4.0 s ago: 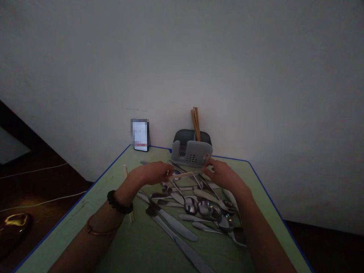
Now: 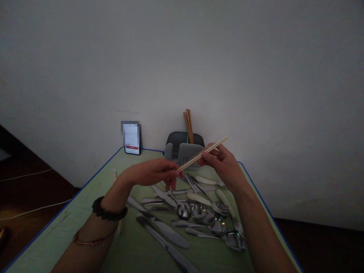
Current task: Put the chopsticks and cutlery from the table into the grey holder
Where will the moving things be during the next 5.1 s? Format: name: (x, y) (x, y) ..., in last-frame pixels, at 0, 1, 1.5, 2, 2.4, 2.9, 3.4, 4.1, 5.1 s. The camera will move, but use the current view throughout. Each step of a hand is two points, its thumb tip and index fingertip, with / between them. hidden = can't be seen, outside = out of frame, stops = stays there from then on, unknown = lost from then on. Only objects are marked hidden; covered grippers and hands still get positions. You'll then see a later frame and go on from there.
pale wrapped disposable chopsticks: (202, 155) (194, 161) (192, 163) (190, 165) (188, 169) (184, 171) (182, 172) (181, 174) (191, 162)
left hand: (181, 175)/(183, 181) (172, 179)/(171, 181) (168, 184)/(172, 187) (166, 186)/(170, 188) (174, 183)/(174, 187) (170, 185)/(172, 188) (168, 186)/(167, 190) (170, 190)/(164, 189) (170, 185)/(167, 190)
right hand: (204, 151)/(206, 149) (209, 145)/(204, 144) (207, 146)/(202, 147) (206, 150)/(202, 148) (205, 151)/(204, 150) (203, 151)/(200, 151) (201, 152)/(198, 153) (200, 153)/(198, 153) (212, 146)/(212, 146)

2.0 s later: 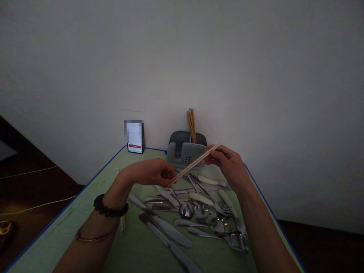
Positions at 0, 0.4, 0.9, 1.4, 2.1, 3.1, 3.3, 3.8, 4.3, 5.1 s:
pale wrapped disposable chopsticks: (193, 165) (191, 169) (187, 171) (185, 171) (184, 173) (194, 161) (194, 161) (201, 160) (200, 160) (198, 161)
left hand: (169, 185)/(173, 187) (177, 183)/(177, 186) (173, 184)/(174, 187) (171, 185)/(170, 189) (173, 189)/(167, 189) (173, 184)/(170, 189) (172, 185)/(171, 188) (177, 182)/(174, 187) (181, 176)/(176, 185) (184, 177)/(178, 183)
right hand: (210, 150)/(206, 148) (209, 150)/(208, 150) (207, 151)/(204, 151) (205, 151)/(202, 153) (203, 152)/(202, 152) (216, 145)/(215, 146) (216, 145)/(215, 147) (223, 142)/(222, 144) (220, 143)/(219, 146) (217, 144)/(217, 147)

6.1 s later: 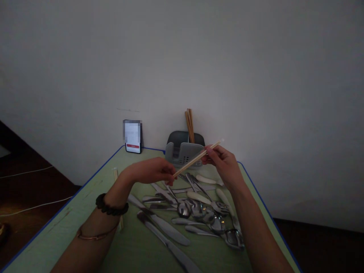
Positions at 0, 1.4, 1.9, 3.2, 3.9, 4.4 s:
pale wrapped disposable chopsticks: (196, 159) (219, 122) (201, 136) stops
left hand: (177, 179)/(173, 185) (192, 126)/(185, 127) (195, 130)/(192, 131) (194, 130)/(191, 126) (193, 126)/(189, 131) (192, 129)/(190, 127)
right hand: (206, 147)/(204, 149) (224, 107)/(218, 114) (201, 133)/(199, 134) (197, 137)/(196, 138) stops

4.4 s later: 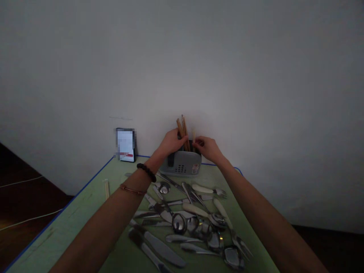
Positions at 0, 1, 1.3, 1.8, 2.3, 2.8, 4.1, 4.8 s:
pale wrapped disposable chopsticks: (108, 202) (111, 222) (117, 231) (126, 220) (162, 197) (175, 196) (195, 174) (201, 179)
left hand: (187, 136)/(184, 134) (118, 199)/(108, 209) (117, 207)/(120, 207) (127, 214)/(127, 207) (151, 193)/(151, 190) (161, 193)/(160, 193) (183, 169)/(185, 162) (190, 158)/(183, 148)
right hand: (193, 144)/(193, 145) (179, 178)/(175, 171) (177, 180)/(174, 170) (183, 186)/(180, 180) (180, 197)/(173, 196) (196, 202)/(188, 187) (206, 179)/(209, 185) (205, 182)/(205, 187)

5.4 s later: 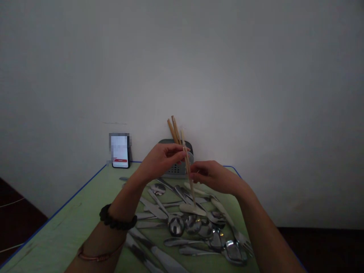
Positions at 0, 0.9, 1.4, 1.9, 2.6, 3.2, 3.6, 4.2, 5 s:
pale wrapped disposable chopsticks: (189, 171) (185, 173) (190, 160) (183, 168) (182, 176) (183, 177) (182, 183) (179, 187) (177, 187)
left hand: (188, 153)/(189, 154) (174, 178)/(171, 181) (179, 177)/(172, 183) (181, 174)/(179, 179) (180, 182)/(177, 184) (182, 178)/(181, 180) (183, 157)/(182, 159) (184, 161)/(181, 161) (184, 162)/(179, 164)
right hand: (190, 175)/(191, 179) (197, 172)/(196, 175) (207, 145)/(205, 145) (200, 149)/(196, 146) (198, 150)/(195, 151) (196, 151)/(197, 152) (189, 159)/(188, 159) (184, 163)/(181, 165) (181, 166)/(179, 168)

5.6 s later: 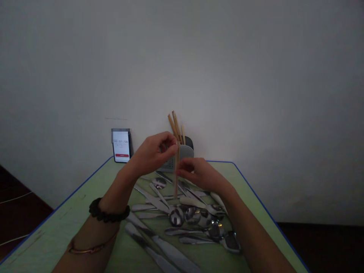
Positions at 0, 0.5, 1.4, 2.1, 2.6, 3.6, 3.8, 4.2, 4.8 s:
pale wrapped disposable chopsticks: (177, 171) (182, 156) (184, 161) (184, 163) (185, 162) (210, 106) (193, 115) (177, 130) (177, 130)
left hand: (179, 146)/(175, 149) (172, 151)/(169, 159) (167, 158)/(164, 162) (173, 161)/(169, 165) (174, 162)/(173, 165) (170, 163)/(172, 142) stops
right hand: (177, 171)/(179, 173) (192, 162)/(190, 165) (201, 164)/(200, 170) (197, 165)/(194, 169) (197, 166)/(194, 169) (203, 116)/(203, 115) (188, 119)/(188, 119) (190, 145)/(187, 143) (191, 154)/(189, 148)

